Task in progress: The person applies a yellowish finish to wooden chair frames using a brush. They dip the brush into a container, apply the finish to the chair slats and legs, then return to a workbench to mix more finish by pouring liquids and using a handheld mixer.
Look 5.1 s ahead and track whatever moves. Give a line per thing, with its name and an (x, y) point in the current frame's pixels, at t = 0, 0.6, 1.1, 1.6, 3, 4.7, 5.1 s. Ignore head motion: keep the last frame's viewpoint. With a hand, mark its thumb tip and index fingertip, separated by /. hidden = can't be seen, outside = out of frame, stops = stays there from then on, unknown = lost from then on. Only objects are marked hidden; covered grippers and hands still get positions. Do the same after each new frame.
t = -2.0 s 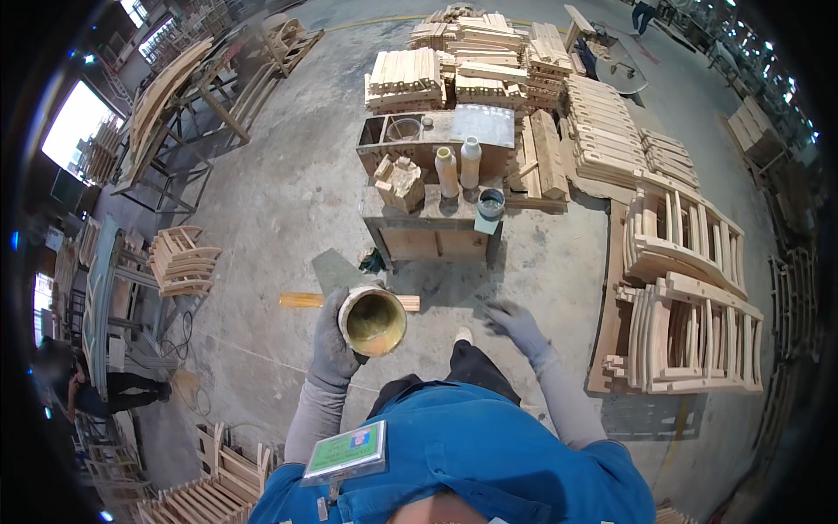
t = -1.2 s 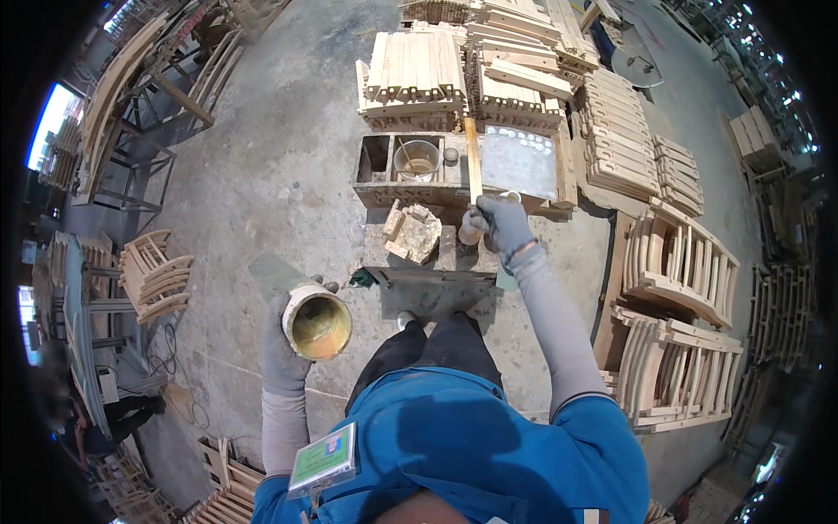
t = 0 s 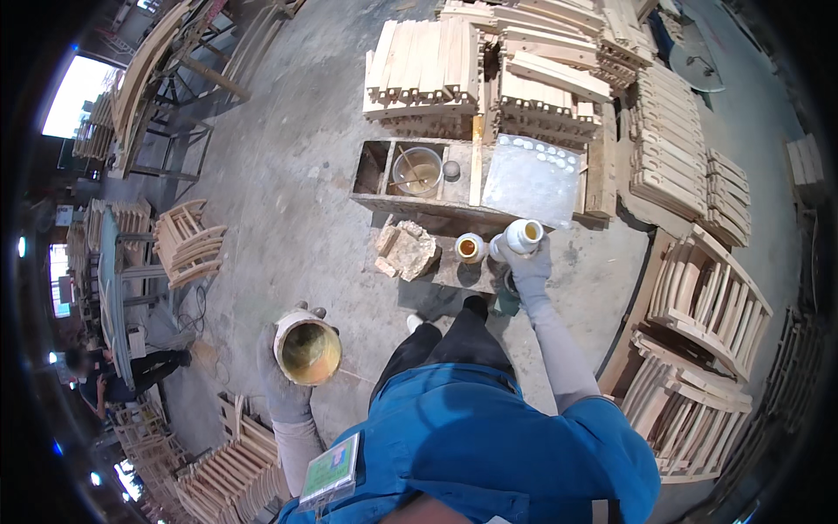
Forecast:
stained cup with grey-green sheet at its base: (306, 347) (290, 310) (212, 353) (194, 368) (205, 322) (233, 343) (238, 337)
white plastic bottle of yellow liquid: (517, 240) (622, 189) (140, 306) (62, 372) (74, 292) (101, 362) (104, 362)
left hand: (262, 325)/(301, 305) (246, 296)/(276, 272) (169, 330)/(190, 311) (152, 339)/(167, 320) (165, 314)/(187, 283) (183, 327)/(206, 294) (190, 323)/(210, 290)
right hand: (504, 243)/(532, 225) (526, 256)/(617, 169) unknown

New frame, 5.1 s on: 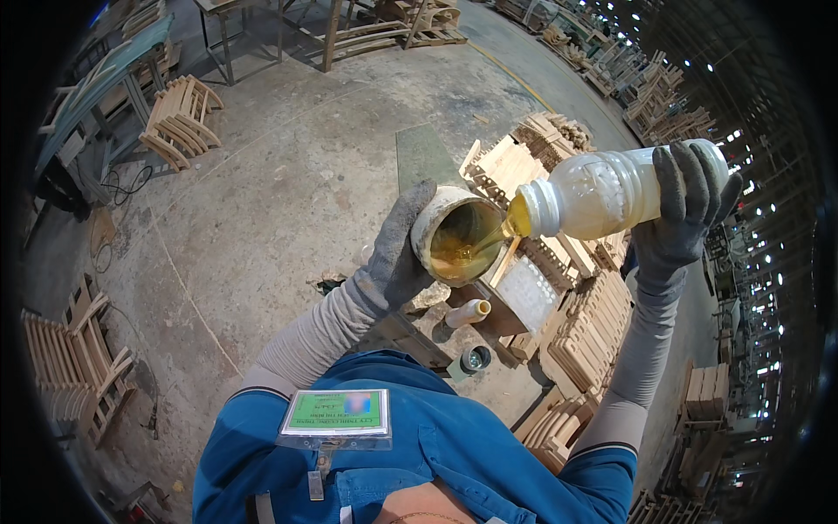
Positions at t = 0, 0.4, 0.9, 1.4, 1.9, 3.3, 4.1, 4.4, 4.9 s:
stained cup with grey-green sheet at its base: (458, 236) (458, 238) (456, 242) (459, 243) (465, 249) (474, 268) (472, 270) (471, 271) (463, 248)
white plastic bottle of yellow liquid: (615, 190) (602, 198) (557, 219) (554, 223) (561, 230) (565, 250) (558, 250) (556, 251) (540, 248)
left hand: (416, 186)/(462, 191) (417, 187)/(462, 192) (420, 187)/(465, 195) (421, 191)/(468, 202) (436, 197)/(476, 207) (454, 215)/(488, 226) (445, 215)/(485, 227) (444, 217)/(483, 229) (439, 209)/(480, 220)
right hand: (632, 173)/(649, 151) (626, 179)/(649, 157) (563, 223)/(591, 193) (541, 236)/(580, 202) (538, 240)/(579, 209) (541, 251)/(580, 218) (537, 249)/(576, 219) (540, 249)/(576, 221) (554, 248)/(572, 226)

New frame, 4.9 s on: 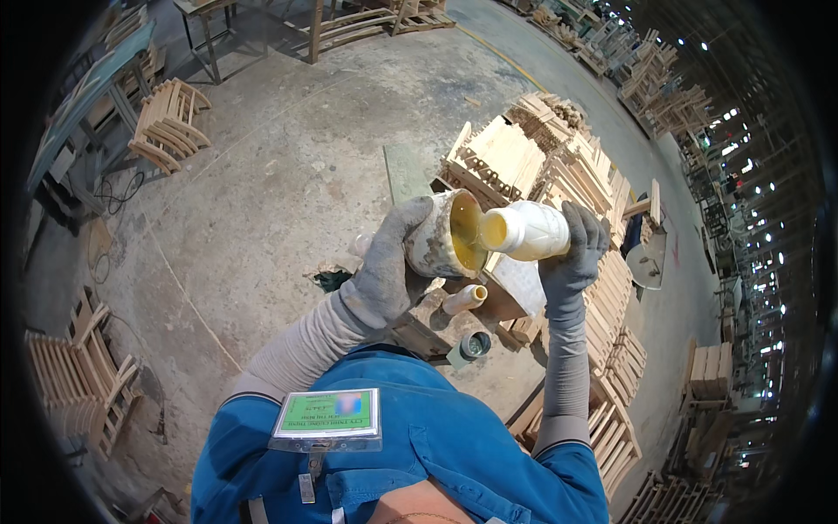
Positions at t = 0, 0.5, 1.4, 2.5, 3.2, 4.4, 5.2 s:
stained cup with grey-green sheet at its base: (446, 234) (438, 227) (437, 222) (364, 239) (362, 244) (373, 266) (377, 261)
white plastic bottle of yellow liquid: (532, 231) (527, 235) (519, 284) (492, 310) (486, 299) (479, 306) (497, 301)
left hand: (417, 195)/(464, 204) (404, 184)/(454, 200) (396, 187)/(438, 190) (327, 210)/(365, 209) (323, 215)/(364, 214) (331, 227)/(376, 228) (344, 230)/(384, 234)
right hand: (547, 229)/(564, 206) (555, 236)/(570, 214) (501, 306)/(508, 260) (473, 320)/(486, 284) (460, 320)/(469, 293) (459, 321)/(468, 300) (471, 314)/(488, 290)

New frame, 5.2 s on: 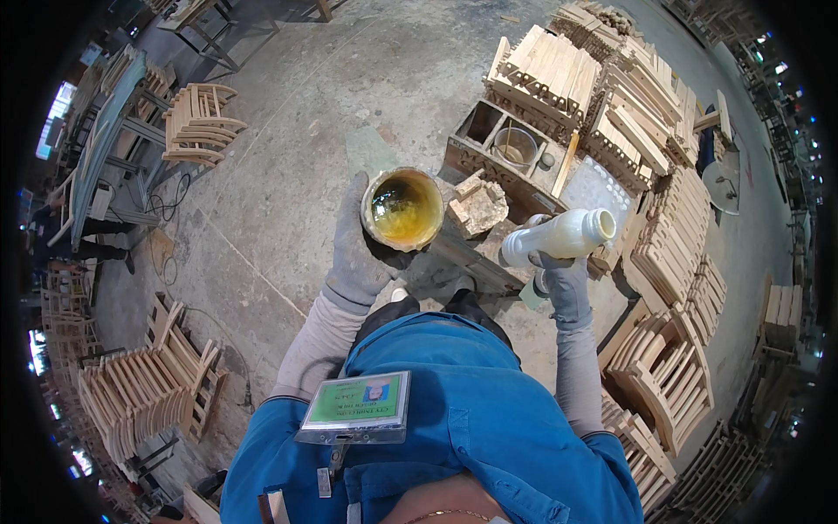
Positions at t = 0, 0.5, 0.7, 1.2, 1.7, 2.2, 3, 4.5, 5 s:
stained cup with grey-green sheet at its base: (402, 210) (394, 206) (390, 207) (408, 200) (406, 204) (410, 212) (435, 286) (457, 354) (423, 319)
white plastic bottle of yellow liquid: (559, 237) (588, 229) (603, 235) (591, 246) (563, 238) stops
left hand: (355, 183)/(406, 176) (352, 184)/(400, 173) (347, 184)/(397, 176) (371, 172)/(421, 168) (371, 181)/(418, 172) (377, 192)/(420, 182) (410, 257)/(441, 260) (455, 339)/(473, 339) (422, 315)/(437, 307)
right hand: (532, 254)/(550, 223) (564, 243)/(580, 223) (597, 237)/(608, 223) (589, 237)/(603, 233) (549, 235)/(574, 228) (550, 247)/(558, 236) (559, 336)/(521, 310) (523, 372)/(512, 382) (484, 363)/(463, 375)

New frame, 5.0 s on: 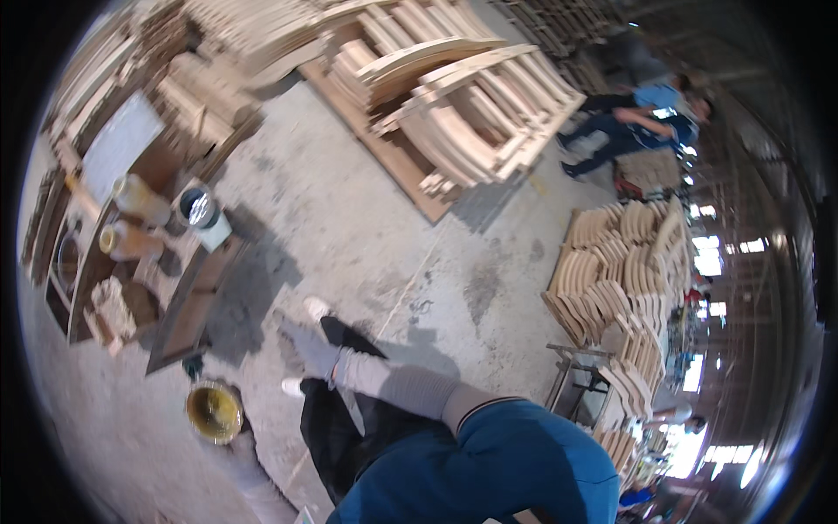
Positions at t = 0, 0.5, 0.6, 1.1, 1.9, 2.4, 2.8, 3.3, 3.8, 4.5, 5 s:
stained cup with grey-green sheet at its base: (215, 411) (224, 394) (227, 385) (222, 333) (243, 359) (245, 365) (225, 368) (220, 404) (221, 359) (221, 359) (221, 377)
wooden sliding cabinet door with round knob: (206, 278) (206, 278) (206, 278) (206, 278) (206, 278) (206, 278) (206, 278) (206, 278) (206, 278) (206, 278) (212, 262)
left hand: (207, 417)/(202, 389) (235, 398)/(209, 379) (236, 388)/(211, 372) (238, 343)/(223, 339) (255, 362)/(242, 357) (240, 376)/(241, 364) (231, 376)/(218, 373) (234, 407)/(222, 409) (230, 367)/(215, 364) (227, 367)/(213, 365) (228, 382)/(215, 381)
right hand: (279, 312)/(295, 342) (280, 322)/(274, 328) (273, 315)/(267, 320) (283, 245)/(300, 262) (267, 304)/(277, 312) (256, 307)/(257, 313) (237, 295)/(244, 297) (301, 226)/(299, 212) (298, 268)/(288, 265) (293, 272)/(288, 267) (232, 243)/(230, 239)

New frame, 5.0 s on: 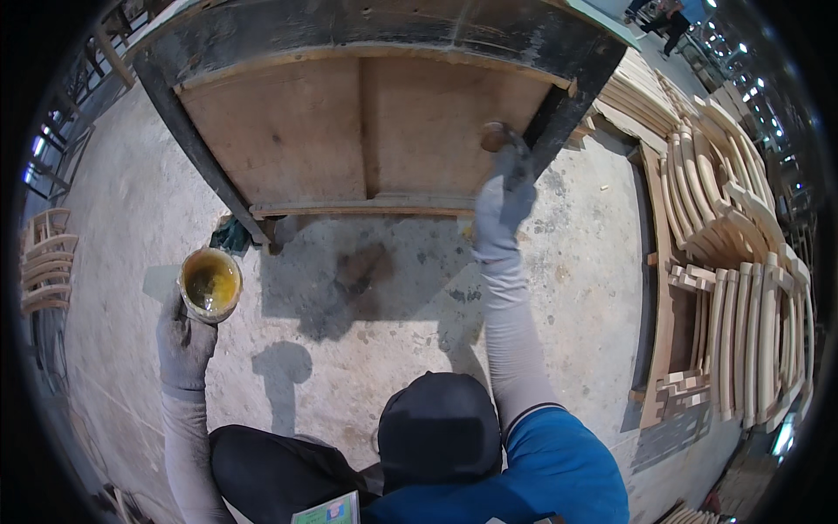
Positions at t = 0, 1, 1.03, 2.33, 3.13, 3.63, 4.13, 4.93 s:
stained cup with grey-green sheet at its base: (209, 284) (235, 285) (234, 286) (229, 291) (373, 290) (362, 290) stops
wooden sliding cabinet door with round knob: (445, 134) (372, 132) stops
clear plastic bottle with green cap: hidden (497, 134) (497, 134) (493, 145) (483, 271) (455, 269) (469, 294) (440, 273)
left hand: (208, 305)/(198, 275) (219, 292)/(222, 268) (214, 288)/(221, 267) (198, 296)/(213, 275) (340, 283)/(343, 276) (433, 298)/(394, 261) (469, 310)/(447, 270) (389, 266)/(420, 265)
right hand: (501, 161)/(504, 155) (438, 155)/(446, 126) (430, 148)/(437, 120) (503, 127)/(502, 107) (476, 242)/(501, 221) (451, 253)/(478, 231) (486, 255)/(499, 248) (462, 230)/(469, 220)

